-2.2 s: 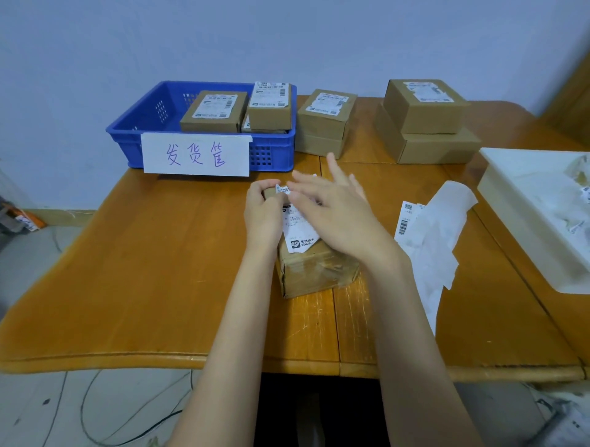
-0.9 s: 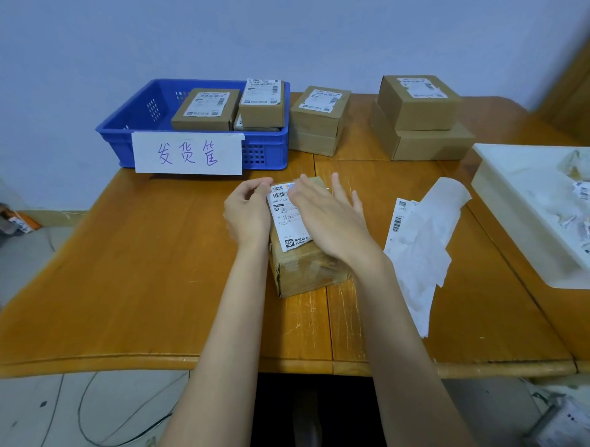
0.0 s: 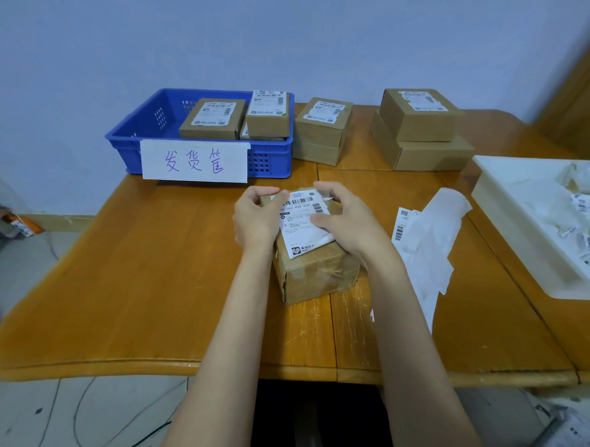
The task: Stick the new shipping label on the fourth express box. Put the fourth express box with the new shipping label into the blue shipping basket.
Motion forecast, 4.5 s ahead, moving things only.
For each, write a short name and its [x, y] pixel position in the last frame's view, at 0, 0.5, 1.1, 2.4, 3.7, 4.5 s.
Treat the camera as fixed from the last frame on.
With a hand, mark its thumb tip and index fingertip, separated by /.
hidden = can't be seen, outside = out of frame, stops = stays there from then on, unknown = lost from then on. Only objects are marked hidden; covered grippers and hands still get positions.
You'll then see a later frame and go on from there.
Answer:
taped brown cardboard box: [313, 251] [306, 243] [306, 244] [307, 245] [298, 242] [189, 85]
intact white shipping label: [303, 222] [300, 214] [302, 216] [303, 219] [294, 219] [183, 60]
left hand: [287, 189]/[279, 191] [293, 195]/[274, 172] [302, 209]/[296, 191] [301, 201]/[293, 189] [291, 222]/[270, 237] [173, 61]/[171, 95]
right hand: [314, 213]/[314, 182] [309, 208]/[317, 180] [314, 241]/[306, 201] [312, 245]/[327, 202] [310, 216]/[326, 250] [199, 63]/[220, 95]

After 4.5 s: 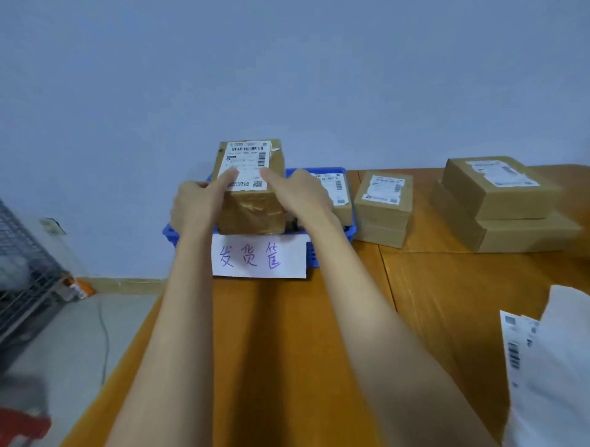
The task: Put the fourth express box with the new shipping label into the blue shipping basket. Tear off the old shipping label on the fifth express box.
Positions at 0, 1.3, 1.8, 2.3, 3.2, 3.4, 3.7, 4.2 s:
taped brown cardboard box: [251, 187] [263, 182] stops
intact white shipping label: [246, 165] [261, 159] stops
long brown cardboard box: [383, 207] hidden [382, 204] [408, 213] [412, 284] [414, 316] [418, 349] [417, 366]
torn white shipping label: [383, 190] hidden [385, 188] [414, 199] [417, 267] [420, 297] [420, 332] [417, 344]

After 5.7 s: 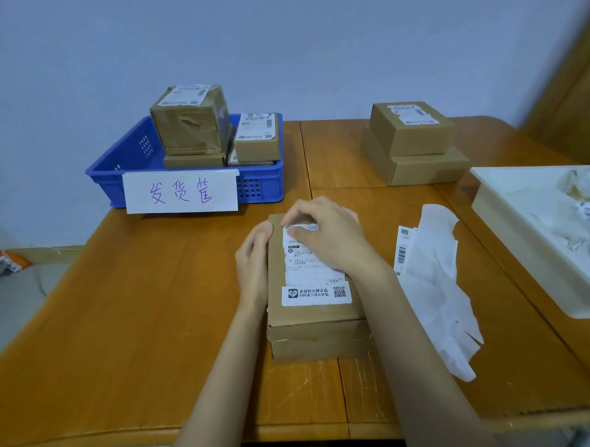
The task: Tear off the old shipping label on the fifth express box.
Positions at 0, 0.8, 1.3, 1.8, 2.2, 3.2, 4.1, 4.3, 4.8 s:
left hand: [269, 226]/[284, 228] [271, 226]/[282, 246] [271, 226]/[283, 235] [269, 226]/[282, 234] [269, 229]/[283, 234] [266, 228]/[279, 230] stops
right hand: [288, 223]/[280, 221] [296, 220]/[283, 215] [299, 223]/[288, 223] [312, 212]/[301, 219] [289, 232]/[282, 237] [298, 214]/[308, 244] [307, 220]/[291, 219] [302, 223]/[300, 227] [334, 227]/[319, 200]

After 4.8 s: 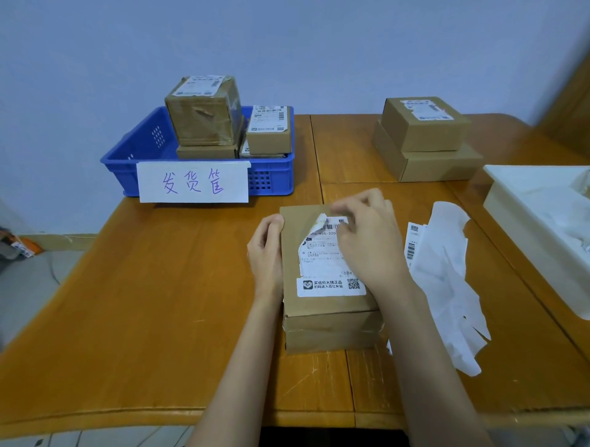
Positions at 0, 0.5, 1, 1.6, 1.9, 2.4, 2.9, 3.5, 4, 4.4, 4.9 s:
right hand: [345, 220]/[330, 193] [325, 213]/[319, 212] [329, 215]/[318, 215] [330, 214]/[323, 215] [331, 210]/[325, 214] [328, 213]/[325, 216] [348, 215]/[334, 216] [339, 218]/[335, 222] [351, 217]/[348, 220] [354, 215]/[350, 220] [352, 212]/[351, 217]

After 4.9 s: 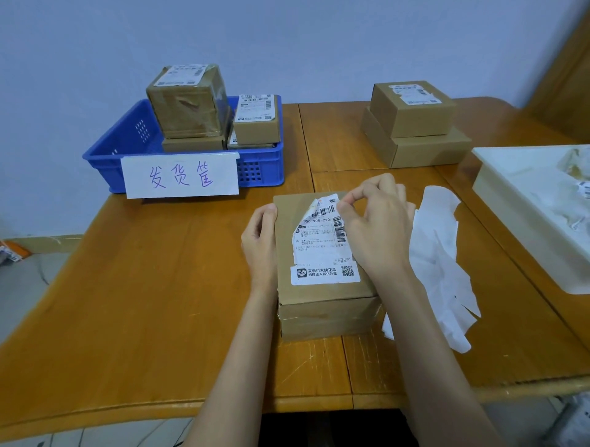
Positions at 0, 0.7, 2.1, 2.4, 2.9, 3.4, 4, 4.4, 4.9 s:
right hand: [343, 198]/[342, 204] [339, 202]/[338, 205] [321, 209]/[304, 192] [297, 214]/[312, 217] [296, 226]/[297, 234] [290, 222]/[312, 247] [301, 216]/[317, 245] [299, 272]/[302, 274] [297, 273]/[303, 272]

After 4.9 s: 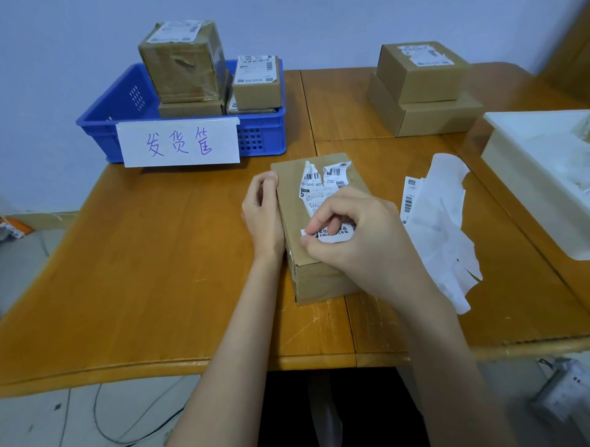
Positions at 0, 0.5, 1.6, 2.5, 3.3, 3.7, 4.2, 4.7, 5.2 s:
long brown cardboard box: [328, 228] [328, 227] [326, 228] [329, 228] [328, 228] [329, 228] [330, 228] [320, 223] [317, 222]
left hand: [268, 178]/[281, 181] [269, 179]/[281, 182] [268, 182]/[281, 181] [269, 180]/[282, 185] [268, 180]/[282, 186] [271, 176]/[282, 197] [270, 177]/[282, 191] [256, 182]/[268, 192] [255, 180]/[265, 191]
right hand: [302, 236]/[308, 235] [303, 234]/[309, 242] [340, 197]/[332, 192] [357, 226]/[356, 222] [357, 219]/[357, 197] [363, 220]/[360, 219] [354, 214]/[361, 191] [366, 162]/[362, 201] [366, 178]/[357, 189]

